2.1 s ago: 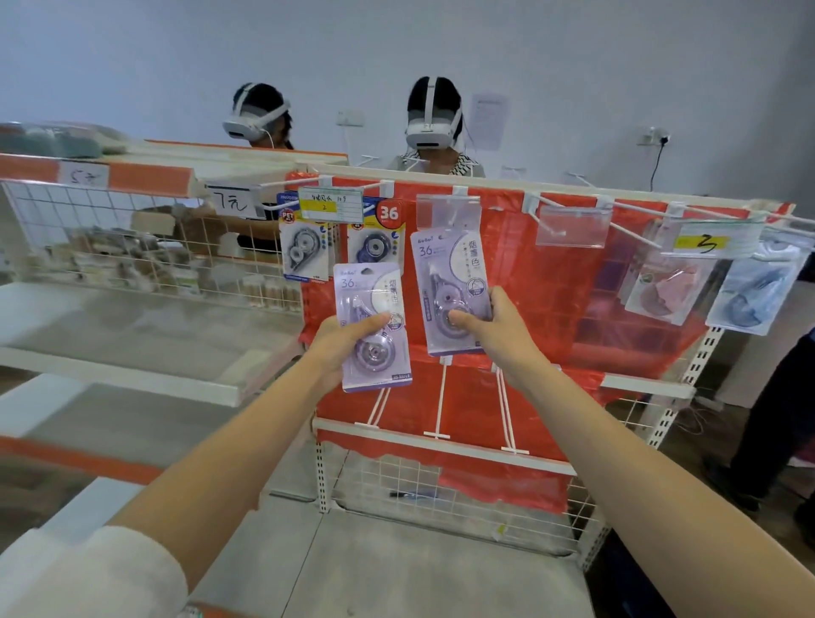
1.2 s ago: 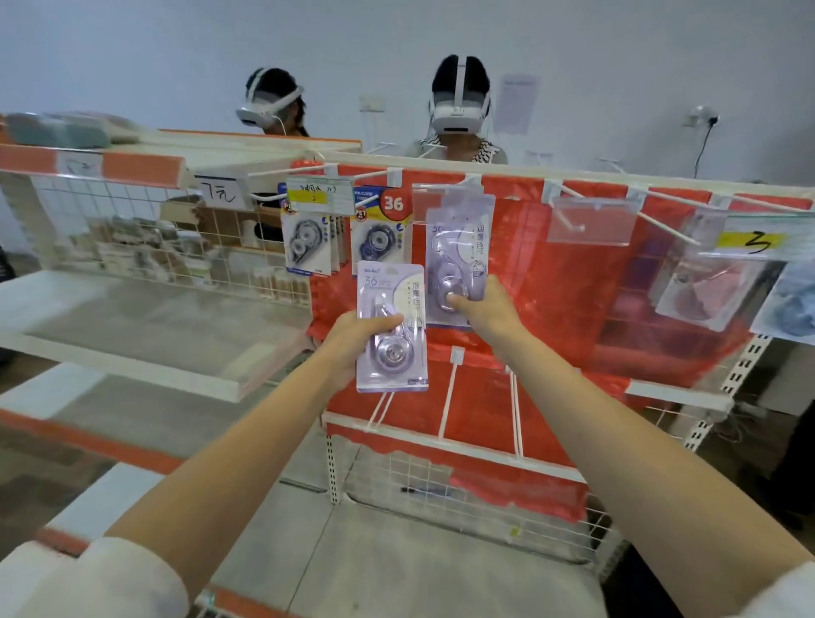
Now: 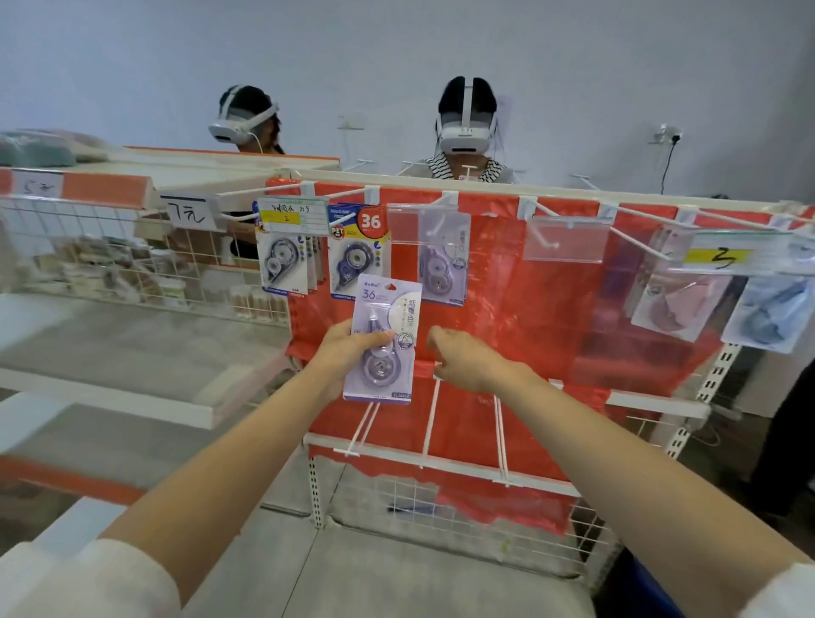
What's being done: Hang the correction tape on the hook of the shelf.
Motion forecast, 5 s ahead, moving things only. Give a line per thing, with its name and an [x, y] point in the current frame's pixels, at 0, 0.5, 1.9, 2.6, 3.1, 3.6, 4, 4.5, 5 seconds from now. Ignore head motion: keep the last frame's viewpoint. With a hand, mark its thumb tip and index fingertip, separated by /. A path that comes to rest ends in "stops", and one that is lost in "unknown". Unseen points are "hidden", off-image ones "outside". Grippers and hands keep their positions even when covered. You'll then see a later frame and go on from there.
purple correction tape pack: [383, 339] [408, 358] [444, 268] [440, 260] stops
left hand: [394, 339]/[394, 328] [417, 357]/[417, 344] [397, 353]/[398, 352] [458, 382]/[458, 377] [592, 508]/[579, 496] outside outside outside outside
right hand: [440, 364]/[435, 348] [412, 387]/[436, 362] [430, 286]/[440, 291] [490, 339]/[501, 327] [604, 469]/[611, 448] outside outside outside outside

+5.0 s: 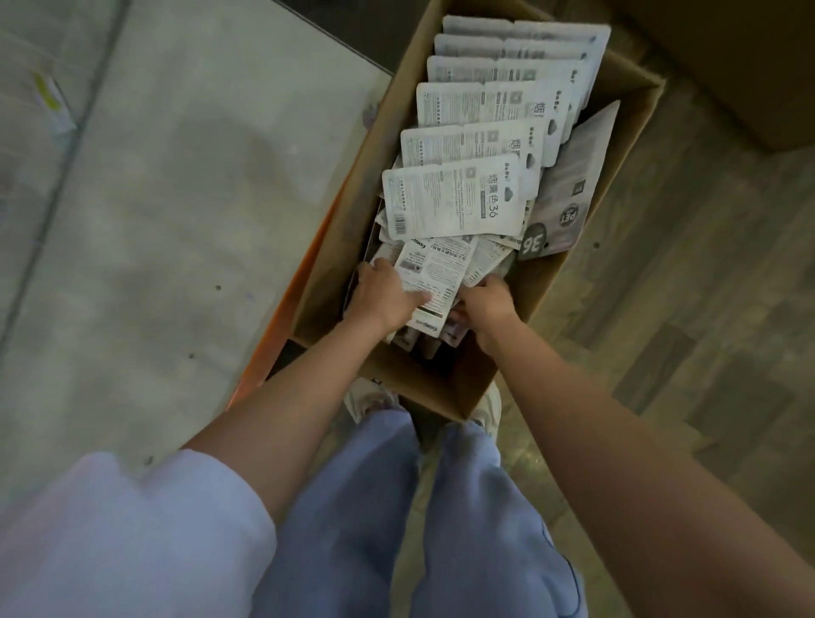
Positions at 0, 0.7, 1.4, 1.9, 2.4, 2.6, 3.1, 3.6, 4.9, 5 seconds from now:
pink panda correction tape pack: [430, 278] [320, 395] hidden hidden hidden hidden hidden hidden hidden hidden
pink panda correction tape pack: [481, 264] [461, 373] hidden hidden hidden hidden hidden hidden hidden hidden
left hand: [427, 292]/[393, 268] [303, 357]/[284, 353] unknown
right hand: [455, 281]/[449, 280] [469, 417]/[439, 384] unknown

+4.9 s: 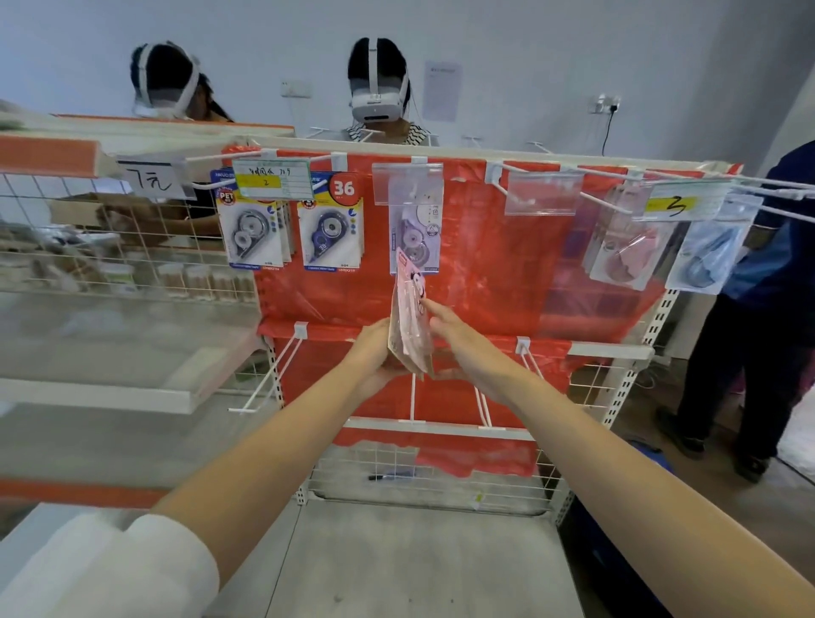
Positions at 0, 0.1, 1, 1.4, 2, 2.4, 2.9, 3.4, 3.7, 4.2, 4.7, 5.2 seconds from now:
pink panda correction tape pack: [400, 315] [398, 316] [394, 292] [438, 285] [441, 283] [432, 297] [423, 281] [442, 278] [470, 282] [493, 292] [489, 278] [502, 256]
pink panda correction tape pack: [414, 312] [417, 313] [470, 277] [530, 267] [550, 263] [531, 253] [496, 228] [504, 210] [504, 210] [504, 210] [504, 210] hidden
left hand: [409, 317]/[425, 321] [383, 302]/[424, 313] [399, 310]/[400, 298] [448, 303]/[450, 292] [463, 300]/[463, 288] [453, 311]/[448, 300] [429, 288]/[429, 281] [443, 285]/[446, 277] [470, 290]/[473, 282] [504, 297]/[497, 299] [508, 312]/[497, 320] [487, 341]/[485, 340]
right hand: [422, 315]/[411, 299] [414, 331]/[408, 296] [459, 306]/[477, 289] [509, 291]/[530, 273] [528, 279]/[542, 267] [500, 289]/[513, 282] [482, 255]/[486, 253] [496, 282]/[510, 276] [511, 306]/[508, 290] [514, 331]/[509, 297] [521, 308]/[528, 285] [526, 287]/[534, 275]

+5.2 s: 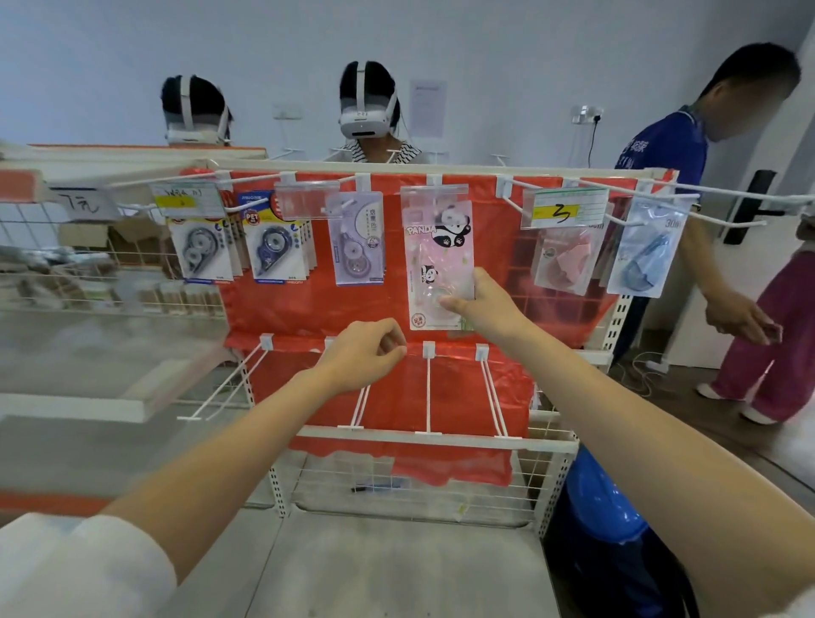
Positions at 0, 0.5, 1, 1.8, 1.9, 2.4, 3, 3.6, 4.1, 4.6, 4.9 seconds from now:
pink panda correction tape pack: [439, 265] [432, 254] [432, 245] stops
left hand: [406, 346]/[404, 345] [388, 336]/[390, 335] [382, 323]/[388, 321] [478, 392]/[483, 393] [502, 414]/[508, 414] [545, 560]/[554, 553] outside outside outside outside outside
right hand: [439, 293]/[453, 281] [430, 286]/[427, 281] [414, 267]/[431, 268] [517, 352]/[525, 344] [540, 382]/[547, 366] [595, 550]/[607, 537] outside outside outside outside outside

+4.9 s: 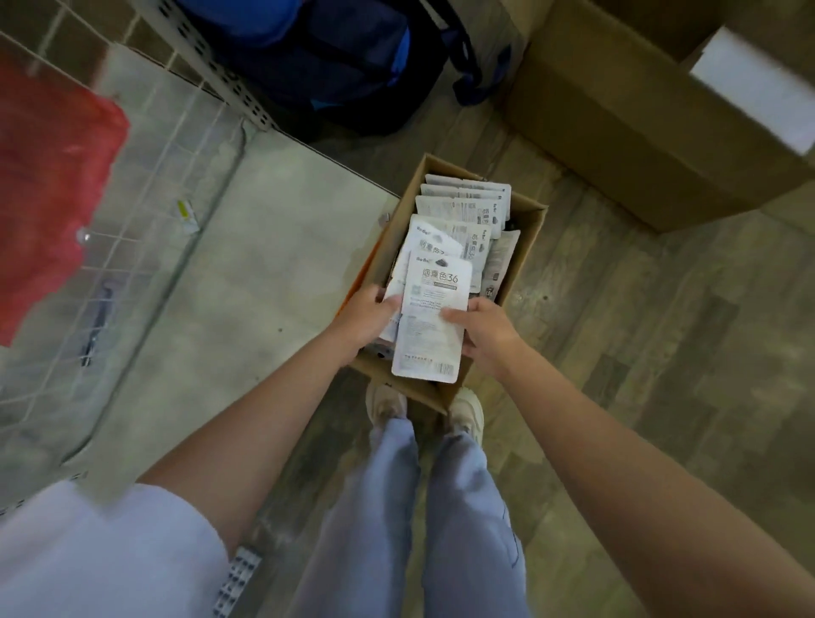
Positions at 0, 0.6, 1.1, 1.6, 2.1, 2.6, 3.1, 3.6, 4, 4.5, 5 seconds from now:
purple correction tape pack: [420, 255] outside hidden hidden hidden hidden hidden hidden hidden hidden hidden
purple correction tape pack: [432, 317] [273, 387] hidden hidden hidden hidden hidden hidden hidden hidden hidden
left hand: [399, 292]/[397, 293] [176, 407]/[173, 347] unknown
right hand: [440, 315]/[450, 311] [295, 368]/[306, 334] unknown

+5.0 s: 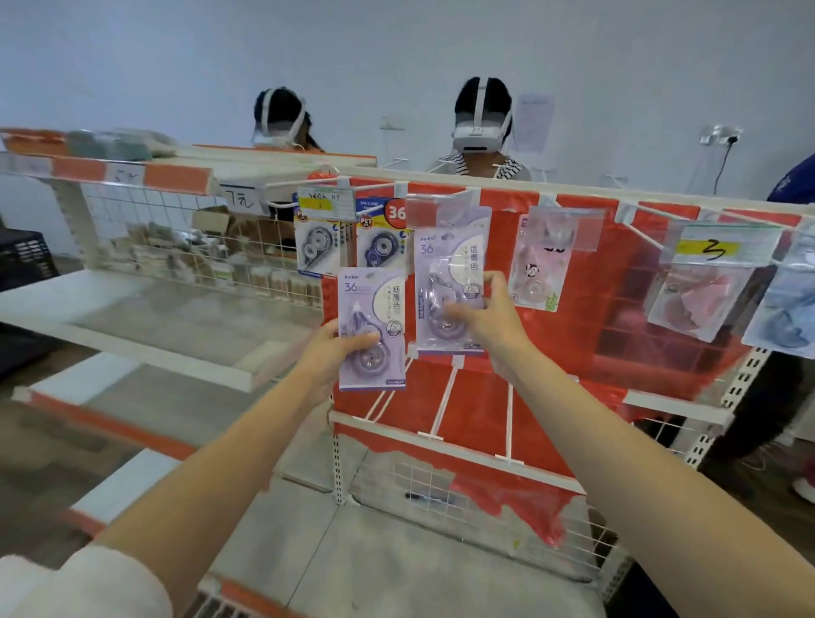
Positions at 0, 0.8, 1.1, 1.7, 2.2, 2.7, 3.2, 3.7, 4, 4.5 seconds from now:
purple correction tape pack: [451, 283] [409, 231] [402, 227] [407, 217] [407, 217] [407, 217] [407, 217] hidden hidden hidden
purple correction tape pack: [372, 327] [391, 303] [388, 300] [393, 305] [422, 313] [424, 296] [441, 275] [444, 273] [449, 268] [453, 269]
left hand: [381, 340]/[379, 326] [396, 310]/[398, 299] [392, 307]/[394, 296] [396, 311]/[398, 301] [425, 323]/[424, 312] [431, 312]/[422, 292] [415, 341]/[410, 335] [410, 336]/[409, 330] [412, 329]/[411, 324] [414, 326]/[414, 321]
right hand: [437, 307]/[464, 280] [445, 286]/[461, 274] [447, 281]/[456, 270] [460, 293]/[477, 286] [461, 333]/[457, 318] [420, 316]/[443, 293] [432, 301]/[455, 277] [437, 299]/[453, 272] [441, 296]/[453, 262] [441, 290]/[456, 275]

